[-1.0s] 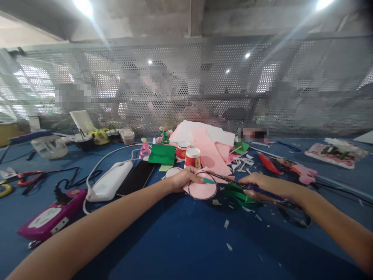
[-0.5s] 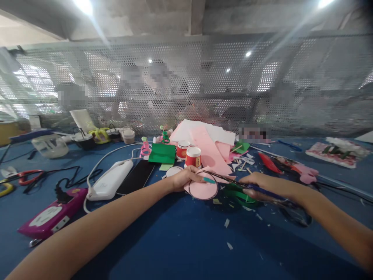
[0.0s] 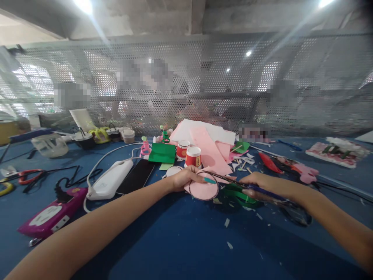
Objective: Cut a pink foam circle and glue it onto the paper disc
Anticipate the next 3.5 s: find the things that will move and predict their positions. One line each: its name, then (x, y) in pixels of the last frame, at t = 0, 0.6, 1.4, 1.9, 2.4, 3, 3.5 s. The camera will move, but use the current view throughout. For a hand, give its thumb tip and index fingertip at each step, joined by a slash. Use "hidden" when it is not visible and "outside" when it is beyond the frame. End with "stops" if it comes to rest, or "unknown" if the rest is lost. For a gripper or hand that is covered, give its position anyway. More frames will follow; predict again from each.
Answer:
large dark-handled scissors: (244, 186) (244, 186) (240, 179) (238, 184) (237, 184) (237, 183) (241, 184)
pink foam circle on disc: (204, 187) (203, 187) (205, 146) (203, 151) (204, 151) (205, 153) (205, 154)
square pink foam offcut: (199, 185) (199, 186) (221, 161) (219, 161) (217, 164) (218, 167) (220, 171)
left hand: (206, 183)/(210, 181) (207, 184)/(209, 183) (213, 152)/(212, 155) (217, 151)/(210, 146) (216, 151)/(213, 145) (218, 154)/(215, 149) (220, 156)/(216, 151)
right hand: (242, 198)/(252, 196) (242, 196)/(253, 196) (236, 176)/(242, 191) (240, 183)/(235, 198) (237, 182)/(240, 196) (238, 183)/(239, 197) (245, 185)/(235, 195)

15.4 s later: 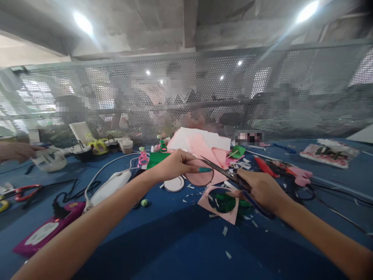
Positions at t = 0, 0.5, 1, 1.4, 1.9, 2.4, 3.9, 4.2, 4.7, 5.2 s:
pink foam circle on disc: (199, 172) (198, 173) (198, 178) (198, 176) (197, 178) (198, 180) (203, 181) stops
left hand: (203, 172)/(205, 170) (202, 172)/(207, 169) (202, 176)/(208, 172) (203, 171)/(210, 171) (203, 173)/(210, 172) (204, 177)/(210, 176) (206, 171)/(205, 169) (206, 178)/(203, 169) (205, 176)/(204, 171) (208, 177)/(206, 173)
right hand: (229, 190)/(239, 185) (229, 190)/(240, 187) (229, 192)/(239, 185) (230, 193)/(240, 187) (230, 194)/(241, 189) (230, 196)/(241, 191) (234, 184)/(240, 180) (236, 184)/(240, 178) (233, 187)/(238, 183) (231, 188)/(239, 185)

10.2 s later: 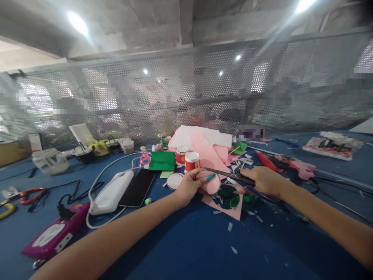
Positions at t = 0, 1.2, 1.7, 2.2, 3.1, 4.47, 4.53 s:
pink foam circle on disc: (208, 182) (206, 179) (207, 181) (208, 182) (209, 183) (207, 167) (206, 167)
left hand: (214, 177)/(211, 175) (210, 175)/(206, 168) (212, 176)/(209, 175) (214, 177)/(210, 176) (214, 178)/(211, 176) (206, 170)/(204, 173) (207, 171)/(204, 172)
right hand: (237, 188)/(245, 183) (237, 186)/(246, 180) (237, 188)/(245, 181) (236, 188)/(245, 183) (235, 189)/(244, 184) (235, 177)/(241, 176) (234, 177)/(241, 176)

